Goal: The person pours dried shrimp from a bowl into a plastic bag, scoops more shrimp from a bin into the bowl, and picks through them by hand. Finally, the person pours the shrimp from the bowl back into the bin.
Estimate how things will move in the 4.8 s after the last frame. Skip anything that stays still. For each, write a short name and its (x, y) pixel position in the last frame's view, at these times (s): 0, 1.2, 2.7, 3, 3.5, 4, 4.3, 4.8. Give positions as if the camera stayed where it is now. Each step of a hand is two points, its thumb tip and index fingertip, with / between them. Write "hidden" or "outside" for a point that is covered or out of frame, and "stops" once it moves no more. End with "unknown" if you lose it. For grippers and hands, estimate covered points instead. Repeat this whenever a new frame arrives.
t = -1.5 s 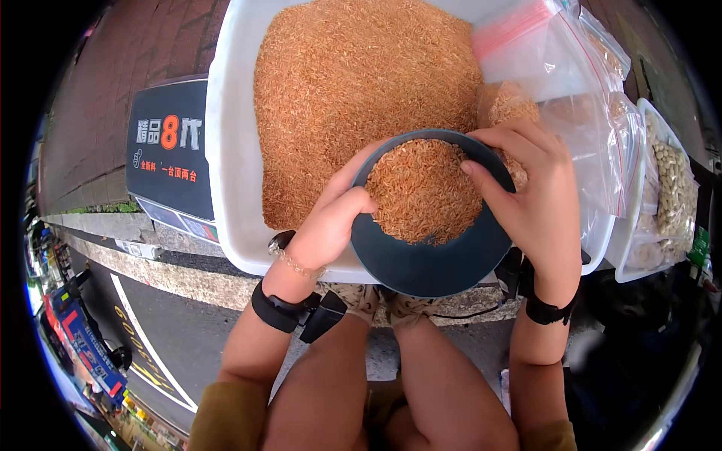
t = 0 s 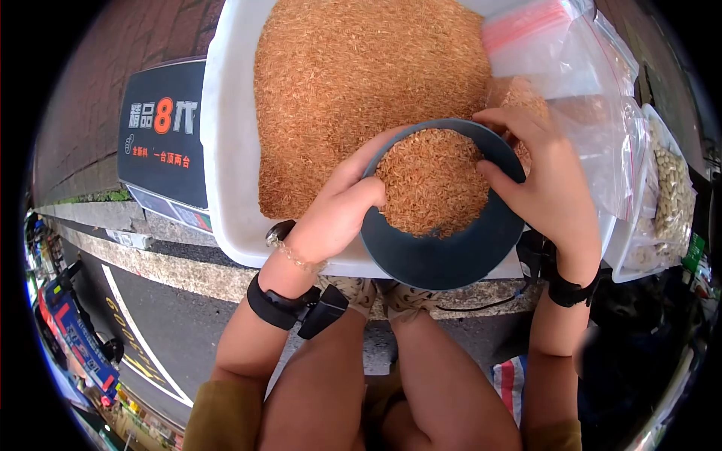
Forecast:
dark teal bowl: (443, 204) (445, 204) (440, 174) (434, 160) (438, 163) (416, 148) (425, 152) (429, 158)
left hand: (384, 190)/(413, 134) (387, 191)/(413, 132) (358, 164)/(382, 119) (357, 168)/(362, 113) (367, 177)/(363, 110) (338, 148)/(359, 124) (350, 148)/(372, 121) (351, 162)/(361, 112)
right hand: (500, 153)/(495, 130) (475, 130)/(473, 120) (546, 144)/(542, 152) (527, 145)/(504, 134) (533, 144)/(505, 126) (639, 229)/(628, 255) (614, 216)/(608, 237) (601, 218)/(596, 215)

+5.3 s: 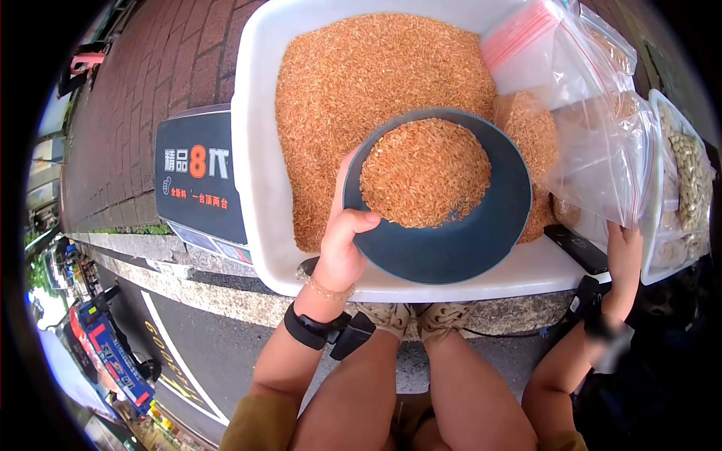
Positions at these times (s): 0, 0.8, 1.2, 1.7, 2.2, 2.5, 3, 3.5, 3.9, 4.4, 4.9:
left hand: (369, 215)/(378, 150) (372, 216)/(374, 153) (388, 219)/(393, 153) (389, 224)/(395, 156) (386, 221)/(392, 153) (376, 220)/(381, 155) (365, 214)/(384, 167) (355, 212)/(382, 172) (355, 210)/(377, 172) (352, 219)/(358, 162) (358, 227)/(358, 158)
right hand: (615, 219)/(617, 208) (594, 231)/(592, 215) (493, 161)/(496, 145) (485, 152)/(487, 142) (511, 168)/(509, 159) (558, 198)/(565, 192) (633, 241)/(633, 245) (619, 225)/(621, 225) (613, 228)/(616, 231) (616, 254)/(641, 241) (476, 236)/(494, 187)

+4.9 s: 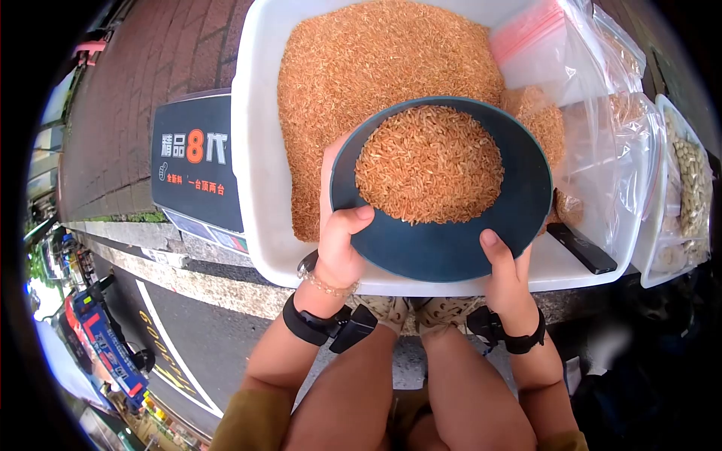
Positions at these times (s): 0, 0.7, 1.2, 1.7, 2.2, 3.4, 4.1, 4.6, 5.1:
dark teal bowl: (441, 188) (445, 181) (455, 200) (451, 205) (453, 206) (427, 195) (449, 199) (448, 196) (450, 203)
left hand: (363, 214)/(363, 143) (378, 206)/(366, 141) (396, 204)/(400, 141) (397, 211)/(407, 141) (402, 217)/(407, 140) (346, 196)/(367, 164) (347, 196)/(374, 159) (358, 191)/(386, 145) (381, 196)/(384, 141)
right hand: (485, 229)/(503, 179) (491, 213)/(494, 174) (536, 156)/(529, 142) (501, 154)/(501, 140) (500, 162)/(504, 153) (632, 251)/(639, 246) (639, 222)/(641, 222) (585, 253)/(599, 243) (529, 218)/(537, 206)

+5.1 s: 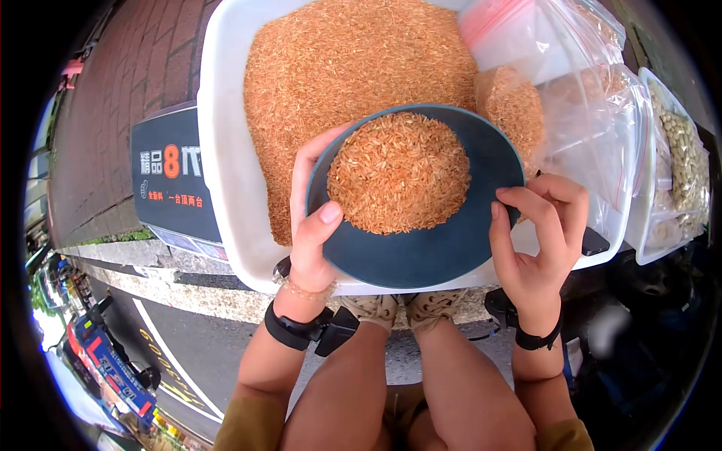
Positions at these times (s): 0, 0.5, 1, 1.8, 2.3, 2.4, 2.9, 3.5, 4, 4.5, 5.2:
dark teal bowl: (415, 196) (406, 195) (425, 146) (421, 155) (417, 147) (418, 147) (420, 152) (416, 149) (420, 149) (412, 148) (419, 150)
left hand: (335, 197)/(344, 138) (319, 196)/(340, 137) (372, 213)/(329, 128) (358, 222)/(318, 139) (359, 227)/(320, 138) (364, 226)/(322, 135) (367, 206)/(355, 150) (364, 208)/(359, 153) (367, 210)/(338, 136) (361, 201)/(338, 135) (365, 208)/(336, 136)
right hand: (505, 205)/(512, 192) (503, 199)/(531, 156) (437, 216)/(439, 180) (430, 224)/(432, 190) (439, 224)/(443, 178) (443, 221)/(447, 169) (476, 189)/(476, 141) (455, 209)/(479, 141) (454, 212)/(468, 156) (448, 214)/(466, 144) (452, 211)/(466, 154)

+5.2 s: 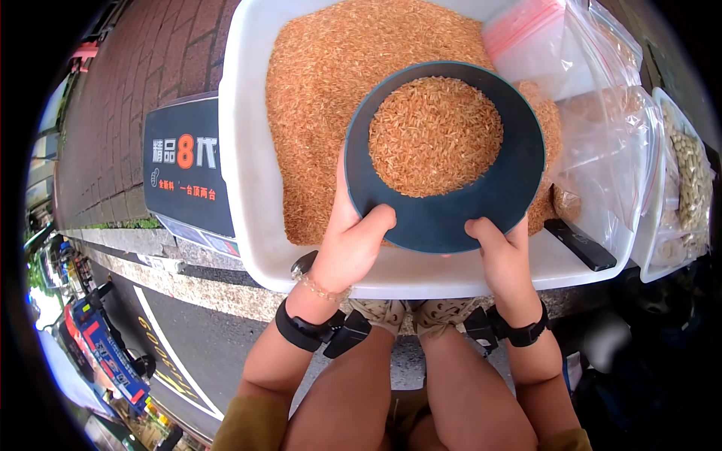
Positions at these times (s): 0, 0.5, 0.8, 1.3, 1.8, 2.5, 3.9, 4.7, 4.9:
dark teal bowl: (444, 158) (445, 182) (452, 205) (451, 206) (449, 206) (447, 198) (447, 207) stops
left hand: (388, 212)/(363, 138) (381, 202)/(381, 146) (391, 201)/(401, 156) (394, 204)/(403, 154) (394, 204)/(404, 154) (376, 196)/(393, 159) (392, 195)/(405, 158) (395, 197)/(408, 156) (397, 197)/(411, 158)
right hand: (472, 221)/(489, 165) (505, 193)/(525, 145) (478, 180)/(471, 160) (470, 170)/(456, 156) (468, 171)/(460, 163) (615, 190)/(620, 183) (452, 209)/(458, 200) stops

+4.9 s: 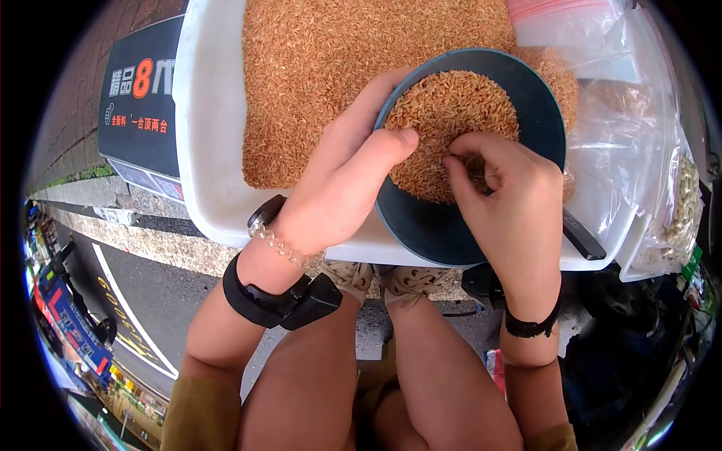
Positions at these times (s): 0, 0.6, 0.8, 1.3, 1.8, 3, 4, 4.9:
dark teal bowl: (469, 157) (471, 146) (466, 145) (466, 118) (462, 113) (468, 128) (469, 78) (477, 112)
left hand: (408, 126)/(427, 84) (399, 121)/(409, 75) (389, 120)/(398, 79) (349, 101)/(393, 74) (338, 98)/(394, 72) (378, 110)/(391, 64) (396, 121)/(362, 52) (399, 143)/(373, 59)
right hand: (471, 161)/(476, 155) (593, 223)/(580, 204) (593, 219)/(576, 206) (641, 228)/(632, 225) (603, 196)/(593, 205) (568, 175)/(557, 132) (593, 172)/(533, 152) (557, 174)/(533, 135)

